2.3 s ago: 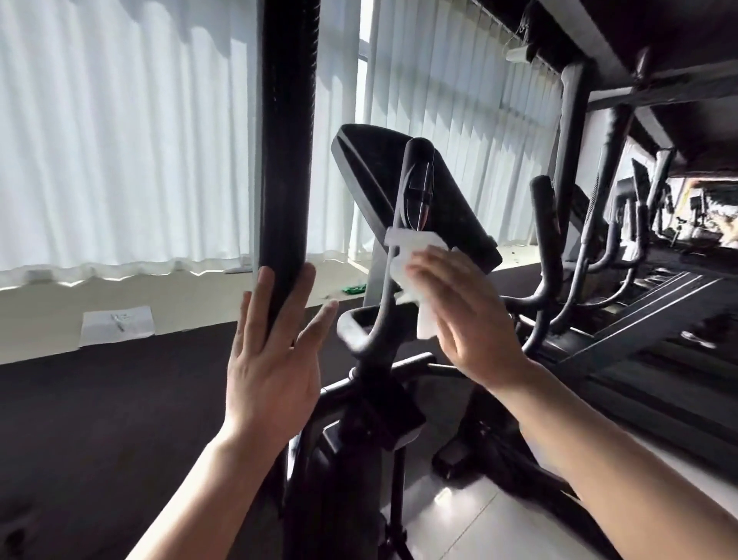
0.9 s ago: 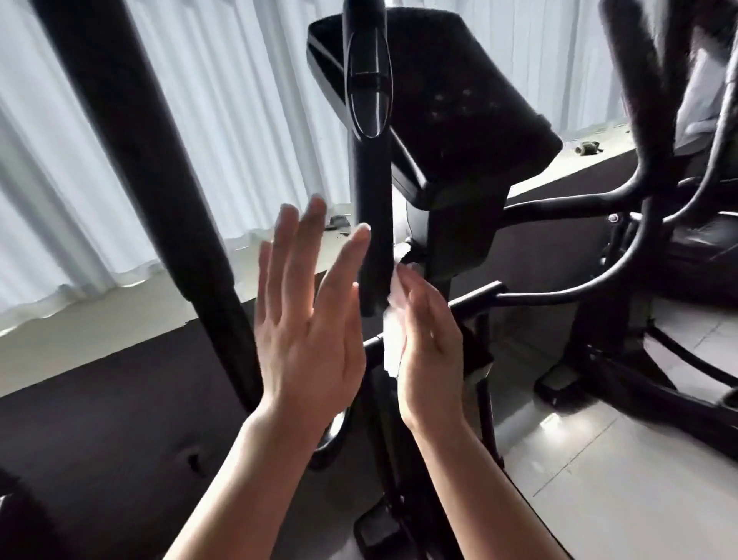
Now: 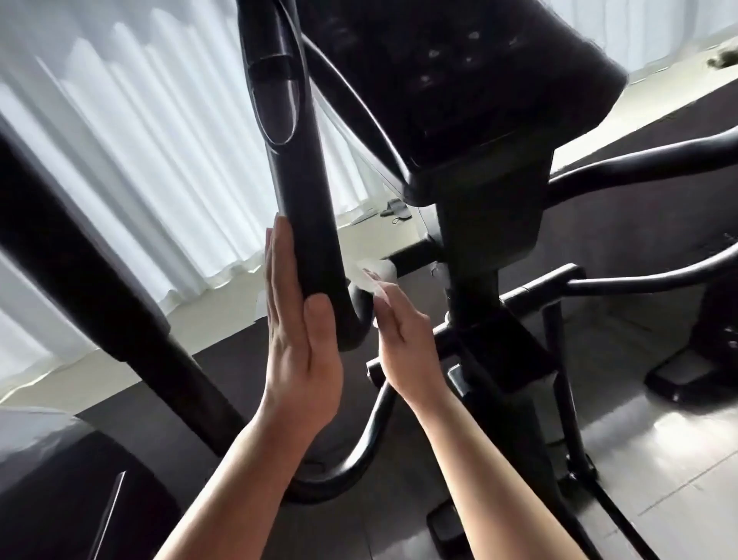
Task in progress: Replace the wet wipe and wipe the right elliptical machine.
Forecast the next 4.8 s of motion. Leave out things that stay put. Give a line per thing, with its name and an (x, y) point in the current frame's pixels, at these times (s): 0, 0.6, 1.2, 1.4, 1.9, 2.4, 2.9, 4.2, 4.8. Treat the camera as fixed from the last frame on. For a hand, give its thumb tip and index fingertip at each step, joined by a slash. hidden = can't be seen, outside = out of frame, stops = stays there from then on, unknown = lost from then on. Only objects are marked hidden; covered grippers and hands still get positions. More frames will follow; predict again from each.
white wet wipe: (374, 275) (423, 250) (363, 356) (375, 356) (312, 301) (377, 286) (330, 308) (317, 286) (313, 492)
left hand: (311, 284)/(272, 219) (326, 288)/(282, 222) (306, 298)/(270, 218) (272, 409)/(257, 341) (183, 370)/(113, 329) (192, 353)/(81, 322) (183, 331)/(112, 289) (207, 331)/(146, 294) (232, 437)/(228, 383)
right hand: (379, 293)/(364, 277) (401, 270)/(389, 249) (353, 294)/(323, 305) (411, 300)/(381, 270) (291, 341)/(318, 343) (330, 316)/(339, 304) (333, 365)/(373, 370) (307, 334)/(320, 318) (311, 478)/(323, 480)

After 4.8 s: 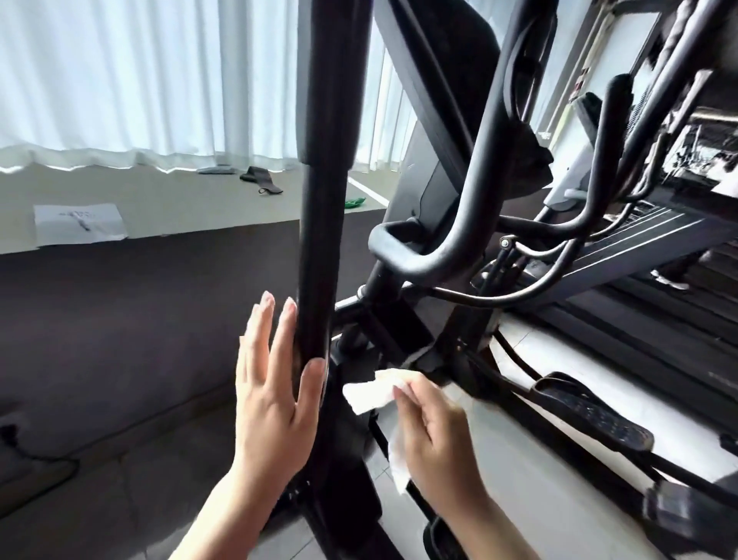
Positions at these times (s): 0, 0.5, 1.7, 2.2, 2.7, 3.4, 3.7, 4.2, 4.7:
white wet wipe: (383, 402) (271, 549) (341, 213) (321, 400) (331, 276) (417, 526) outside hidden hidden
left hand: (314, 351)/(286, 298) (265, 497)/(266, 477) (221, 334)/(255, 327) (219, 413)/(234, 386) (220, 425)/(241, 392) (418, 548)/(405, 500) outside unknown
right hand: (395, 387)/(380, 395) (281, 487)/(242, 500) (315, 271)/(314, 255) (328, 443)/(321, 424) (302, 331)/(296, 307) (424, 501)/(404, 504) outside unknown

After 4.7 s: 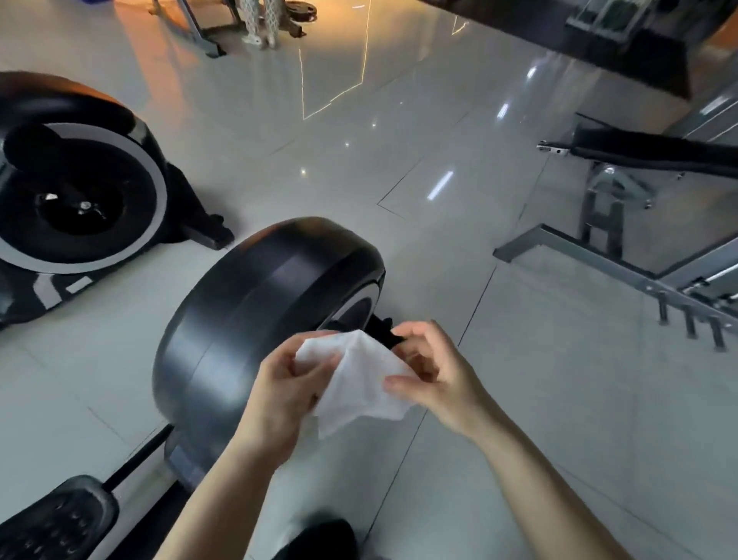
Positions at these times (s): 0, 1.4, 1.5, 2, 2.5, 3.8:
white wet wipe: (355, 379) (406, 80) (382, 77) (234, 87) (21, 50) hidden
left hand: (350, 363)/(350, 342) (408, 82)/(403, 86) (379, 79)/(374, 84) (218, 95)/(227, 95) outside/(13, 57) unknown
right hand: (378, 383)/(388, 339) (387, 55)/(392, 78) (364, 45)/(368, 81) (209, 73)/(211, 69) (3, 51)/(5, 73) unknown

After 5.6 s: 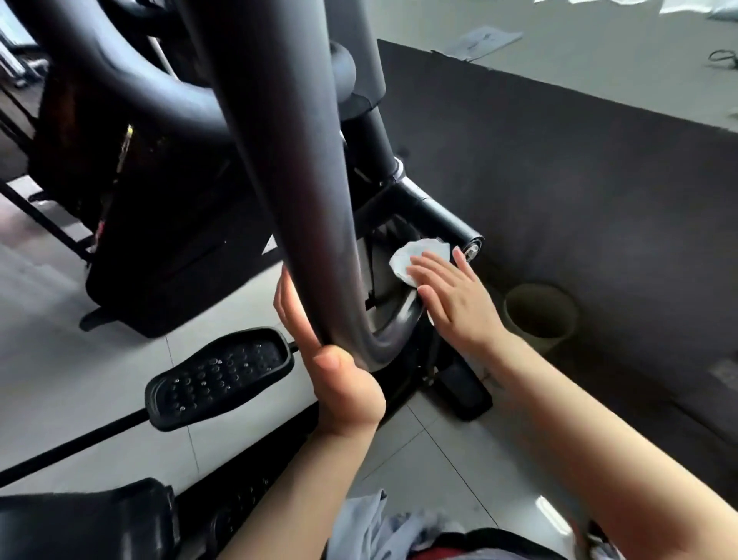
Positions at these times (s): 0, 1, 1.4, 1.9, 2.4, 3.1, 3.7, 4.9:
white wet wipe: (417, 260) (333, 352) (316, 309) (292, 183) outside (355, 290) (357, 271) (400, 297)
left hand: (320, 320)/(344, 282) (237, 318)/(308, 255) (161, 312)/(314, 233) (68, 253)/(240, 176) (173, 255)/(226, 239) (269, 324)/(287, 282) (327, 433)/(344, 356) (325, 279)/(312, 214)
right hand: (420, 281)/(412, 274) (332, 373)/(362, 311) (302, 349)/(351, 283) (271, 249)/(320, 169) (265, 95)/outside (355, 343)/(362, 288) (339, 317)/(373, 279) (376, 299)/(402, 267)

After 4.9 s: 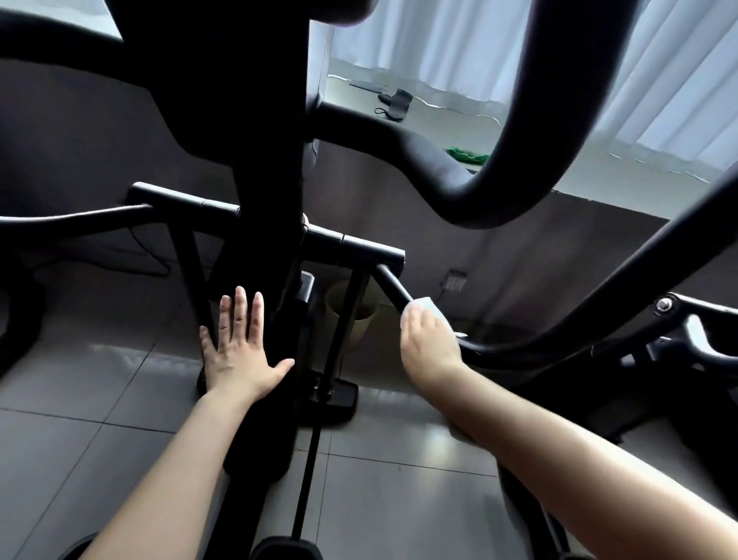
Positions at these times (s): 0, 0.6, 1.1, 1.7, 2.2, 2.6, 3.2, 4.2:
white wet wipe: (427, 314) (533, 333) (644, 202) outside outside hidden hidden hidden
left hand: (296, 353)/(247, 292) (497, 339)/(484, 274) outside unknown
right hand: (410, 328)/(401, 294) (538, 406)/(528, 364) (633, 271)/(602, 239) outside outside unknown

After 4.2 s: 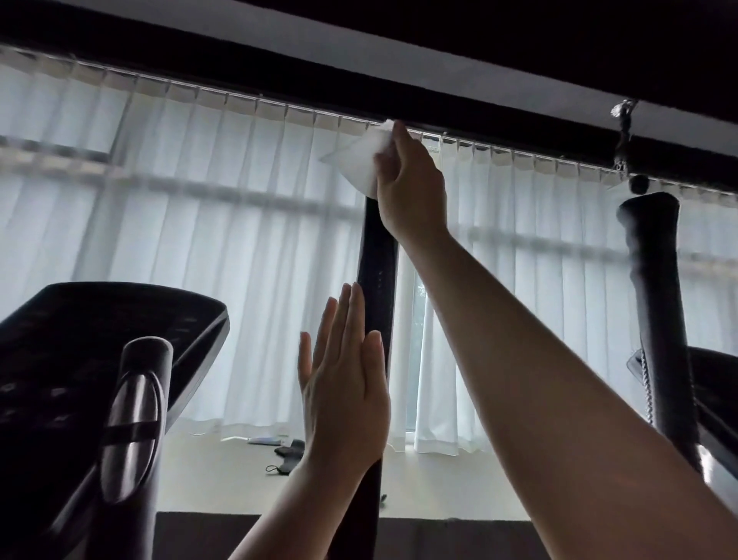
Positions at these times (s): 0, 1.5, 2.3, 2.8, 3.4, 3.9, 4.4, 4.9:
white wet wipe: (363, 159) (373, 477) (369, 391) (333, 433) (332, 417) (339, 403) (364, 271) (351, 351)
left hand: (367, 336)/(353, 285) (376, 484)/(351, 418) (294, 484)/(294, 415) (213, 439)/(216, 393) (193, 476)/(225, 418) (198, 478)/(215, 425) (210, 484)/(219, 435) (198, 478)/(217, 435)
right hand: (386, 151)/(401, 117) (373, 525)/(390, 446) (363, 438)/(349, 386) (332, 426)/(357, 416) (331, 458)/(367, 456) (358, 337)/(327, 372) (366, 218)/(355, 231) (330, 343)/(364, 337)

